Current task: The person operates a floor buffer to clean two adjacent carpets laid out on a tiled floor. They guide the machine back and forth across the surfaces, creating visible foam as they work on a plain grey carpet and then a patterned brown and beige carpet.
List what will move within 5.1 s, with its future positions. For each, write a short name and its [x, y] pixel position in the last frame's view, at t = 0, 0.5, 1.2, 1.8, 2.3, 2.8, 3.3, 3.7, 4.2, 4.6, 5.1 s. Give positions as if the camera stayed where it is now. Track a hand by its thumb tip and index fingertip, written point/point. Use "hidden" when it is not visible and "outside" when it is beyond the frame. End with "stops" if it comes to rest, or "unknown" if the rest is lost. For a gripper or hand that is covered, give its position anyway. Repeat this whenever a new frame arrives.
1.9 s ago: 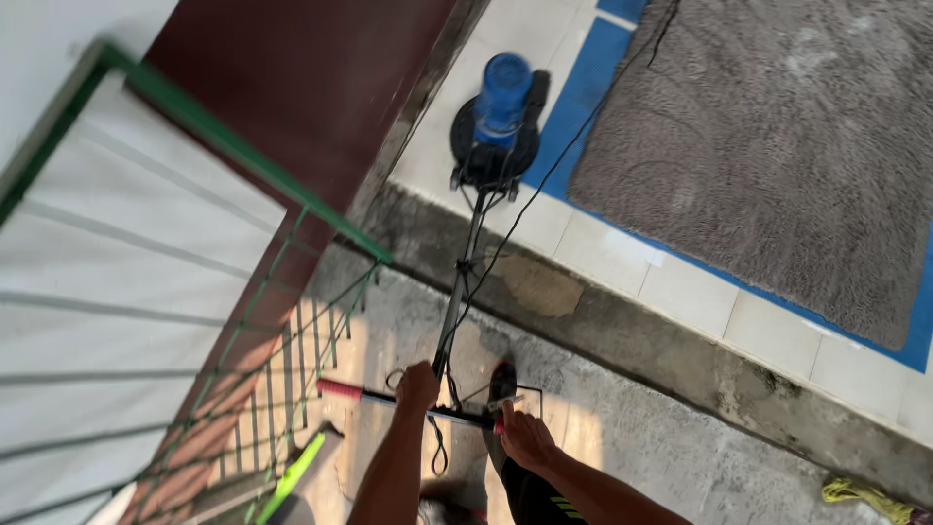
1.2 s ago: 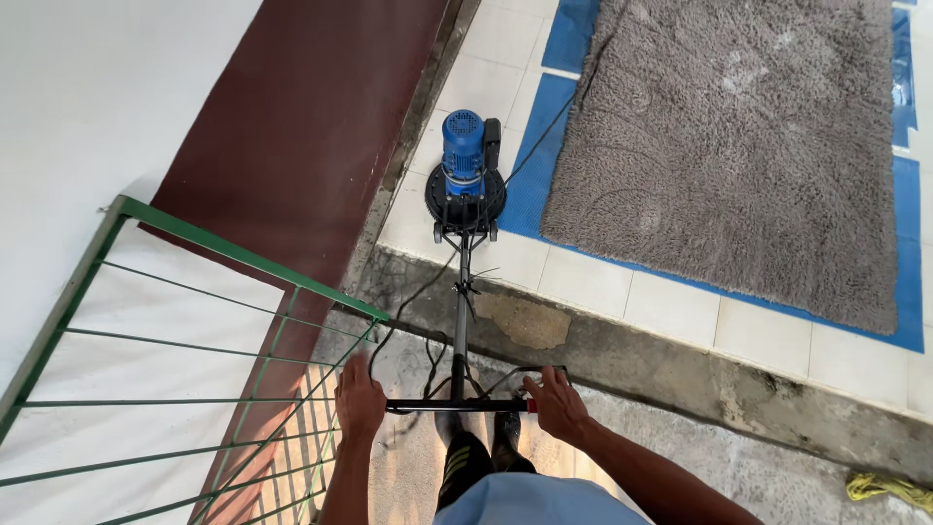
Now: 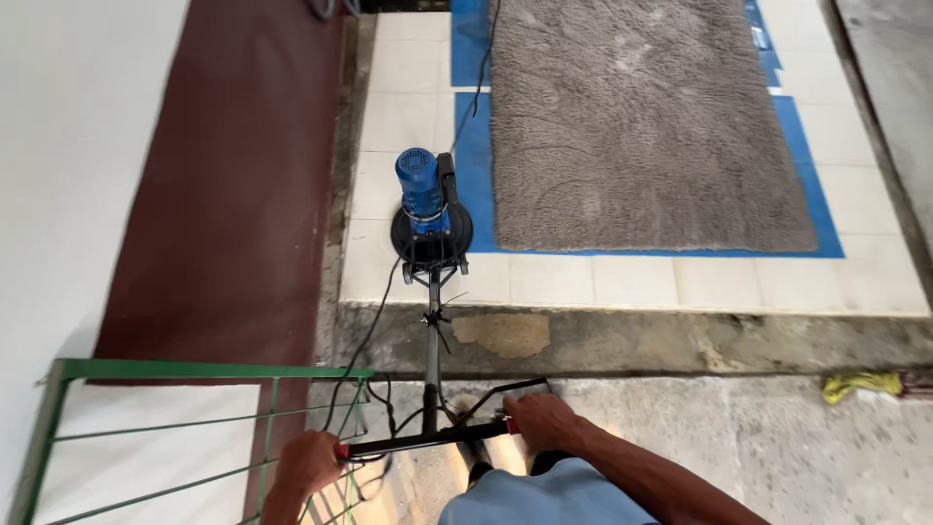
floor buffer with blue motor: [429, 225] [521, 190] [714, 155] [815, 112] [796, 72] [745, 38] [666, 25] [633, 45] [679, 64] [750, 30] outside
left hand: [343, 453]/[334, 456] [378, 385]/[376, 384] [525, 294]/[525, 291] [597, 227]/[596, 226] [603, 205]/[602, 204] [606, 206]/[604, 207] [586, 218]/[584, 219] [563, 232]/[555, 235] [574, 266]/[574, 267] [615, 211]/[611, 210] [635, 156]/[631, 156]
right hand: [525, 433]/[513, 407] [557, 411]/[553, 396] [667, 383]/[668, 373] [705, 324]/[706, 312] [723, 272]/[725, 268] [747, 239]/[744, 236] [727, 220]/[726, 219] [714, 223]/[710, 221] [747, 286]/[746, 274] [756, 251]/[757, 246] [771, 185]/[770, 182]

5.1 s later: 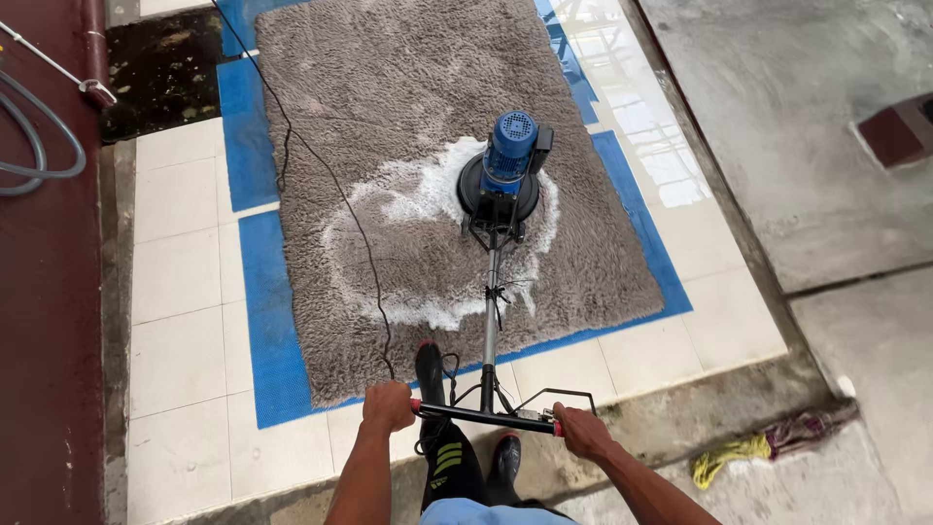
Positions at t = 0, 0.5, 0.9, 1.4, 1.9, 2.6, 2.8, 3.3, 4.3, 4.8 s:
floor buffer with blue motor: [500, 185] [441, 137] [389, 133] [385, 151] [448, 132] [497, 58] [484, 35] [439, 3] [360, 20] [399, 39]
left hand: [403, 411]/[401, 407] [376, 368]/[373, 364] [347, 368]/[344, 368] [342, 411]/[339, 410] [376, 379]/[373, 378] [405, 252]/[401, 251] [391, 225]/[390, 224] [360, 192]/[359, 191] [324, 209]/[324, 211] [352, 249]/[352, 249]
right hand: [561, 420]/[560, 416] [525, 354]/[522, 348] [503, 335]/[498, 326] [510, 347]/[509, 338] [555, 353]/[548, 341] [536, 261]/[535, 259] [521, 232]/[519, 229] [487, 192]/[484, 187] [459, 172]/[460, 173] [503, 207]/[503, 203]

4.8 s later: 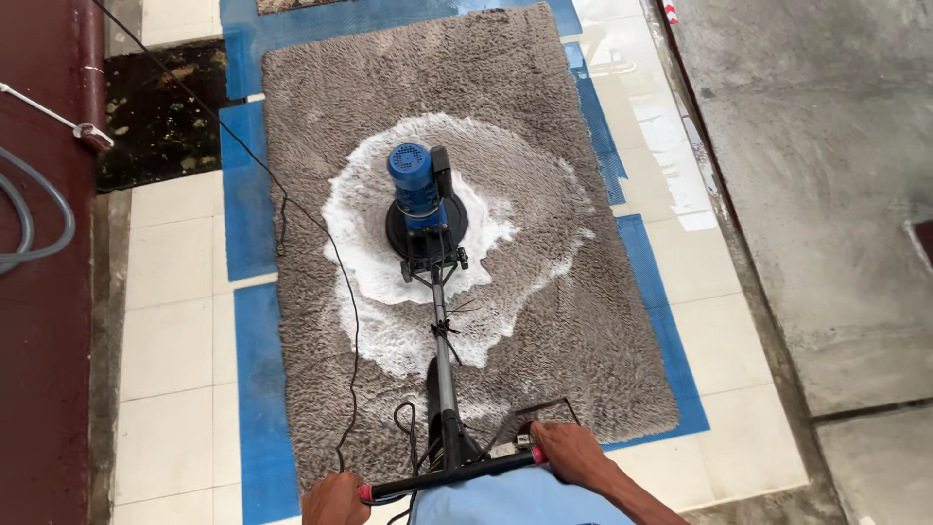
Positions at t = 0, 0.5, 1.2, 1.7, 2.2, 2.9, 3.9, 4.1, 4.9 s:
floor buffer with blue motor: [424, 217] [494, 209] [488, 109] [428, 57] [376, 46] [353, 94] [493, 64] [501, 23] outside
left hand: [358, 500]/[358, 494] [430, 460]/[416, 456] [421, 320]/[417, 318] [373, 259]/[370, 258] [351, 245]/[352, 248] [351, 299]/[347, 306] [438, 260]/[433, 261] [443, 214]/[431, 213] [409, 157]/[408, 159]
right hand: [545, 445]/[545, 437] [598, 444]/[596, 439] [561, 317]/[561, 316] [500, 234]/[504, 240] [477, 202]/[478, 206] [497, 228]/[492, 227] [584, 249]/[578, 246] [572, 214]/[564, 206] [525, 146]/[524, 141]

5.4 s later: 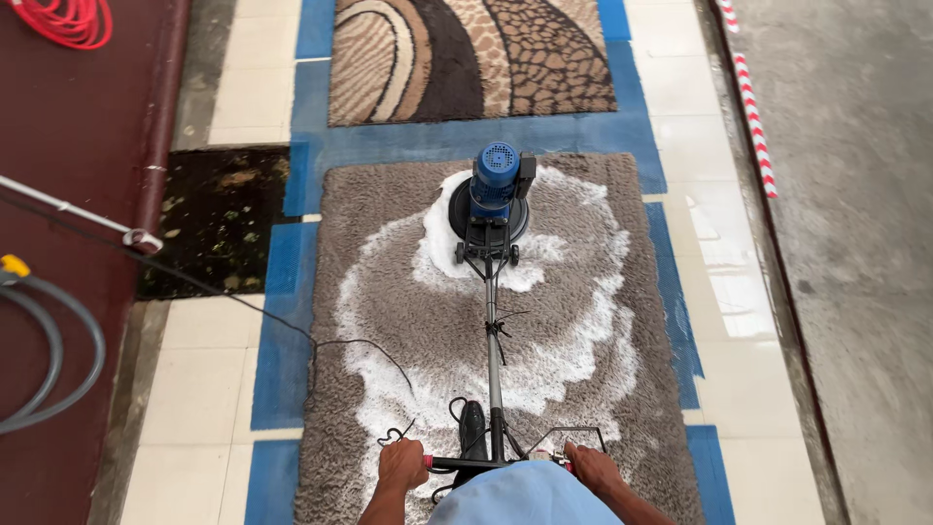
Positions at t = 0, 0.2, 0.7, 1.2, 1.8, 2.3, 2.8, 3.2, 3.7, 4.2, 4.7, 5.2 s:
floor buffer with blue motor: [490, 209] [466, 207] [402, 206] [370, 183] [371, 155] [439, 140] [542, 128] [611, 126] [649, 121] [632, 122] [550, 126] [458, 125]
left hand: [415, 465]/[414, 464] [407, 466]/[406, 467] [377, 456]/[376, 456] [374, 418]/[372, 419] [358, 344]/[354, 346] [398, 332]/[393, 334] [448, 304]/[442, 305] [489, 292]/[485, 292] [515, 293]/[511, 290] [514, 315]/[509, 313] [473, 343]/[470, 341] [427, 333]/[427, 334]
right hand: [563, 453]/[566, 450] [560, 446]/[562, 442] [521, 407]/[523, 400] [520, 351]/[516, 349] [504, 274]/[500, 272] [558, 296]/[549, 291] [612, 321]/[609, 317] [642, 342]/[640, 335] [657, 342]/[656, 333] [650, 352]/[649, 343] [615, 348]/[613, 340] [570, 304]/[559, 297]

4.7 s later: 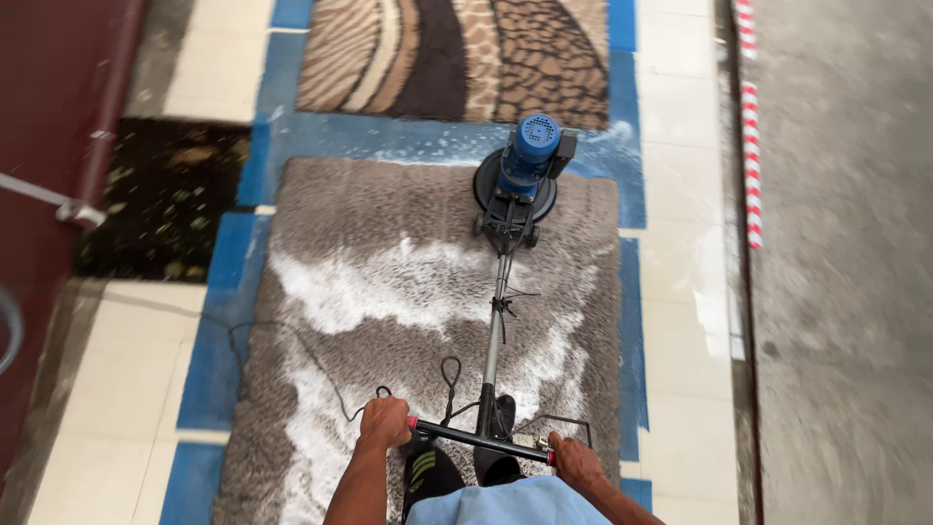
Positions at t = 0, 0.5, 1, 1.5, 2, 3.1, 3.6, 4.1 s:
floor buffer with blue motor: [516, 185] [411, 172] [315, 153] [264, 188] [311, 262] [620, 311] [642, 354] [548, 383]
left hand: [398, 428]/[397, 423] [348, 412]/[348, 412] [316, 376]/[316, 377] [282, 420]/[280, 420] outside outside/[421, 518] outside outside
right hand: [554, 452]/[553, 442] [512, 393]/[503, 382] [458, 313]/[460, 312] [433, 316]/[430, 317] [464, 436]/[460, 427] outside outside outside

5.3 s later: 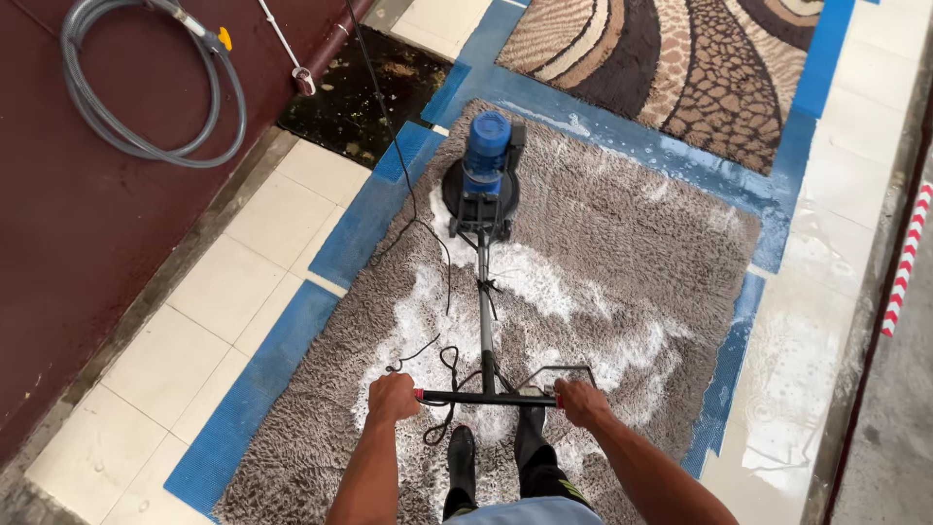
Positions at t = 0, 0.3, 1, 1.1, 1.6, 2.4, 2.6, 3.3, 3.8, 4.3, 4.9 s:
floor buffer with blue motor: [481, 184] [459, 162] [456, 265] [468, 279] [575, 316] [755, 381] [760, 405] [684, 472] [583, 438] [490, 389] [403, 328]
left hand: [409, 404]/[405, 402] [414, 388]/[406, 383] [359, 514]/[357, 510] outside outside/[389, 523] [496, 465]/[496, 460] [487, 487]/[485, 481] outside outside outside outside
right hand: [560, 390]/[559, 396] [555, 353]/[557, 356] [548, 467]/[551, 470] [552, 504]/[553, 503] outside outside outside outside outside outside outside

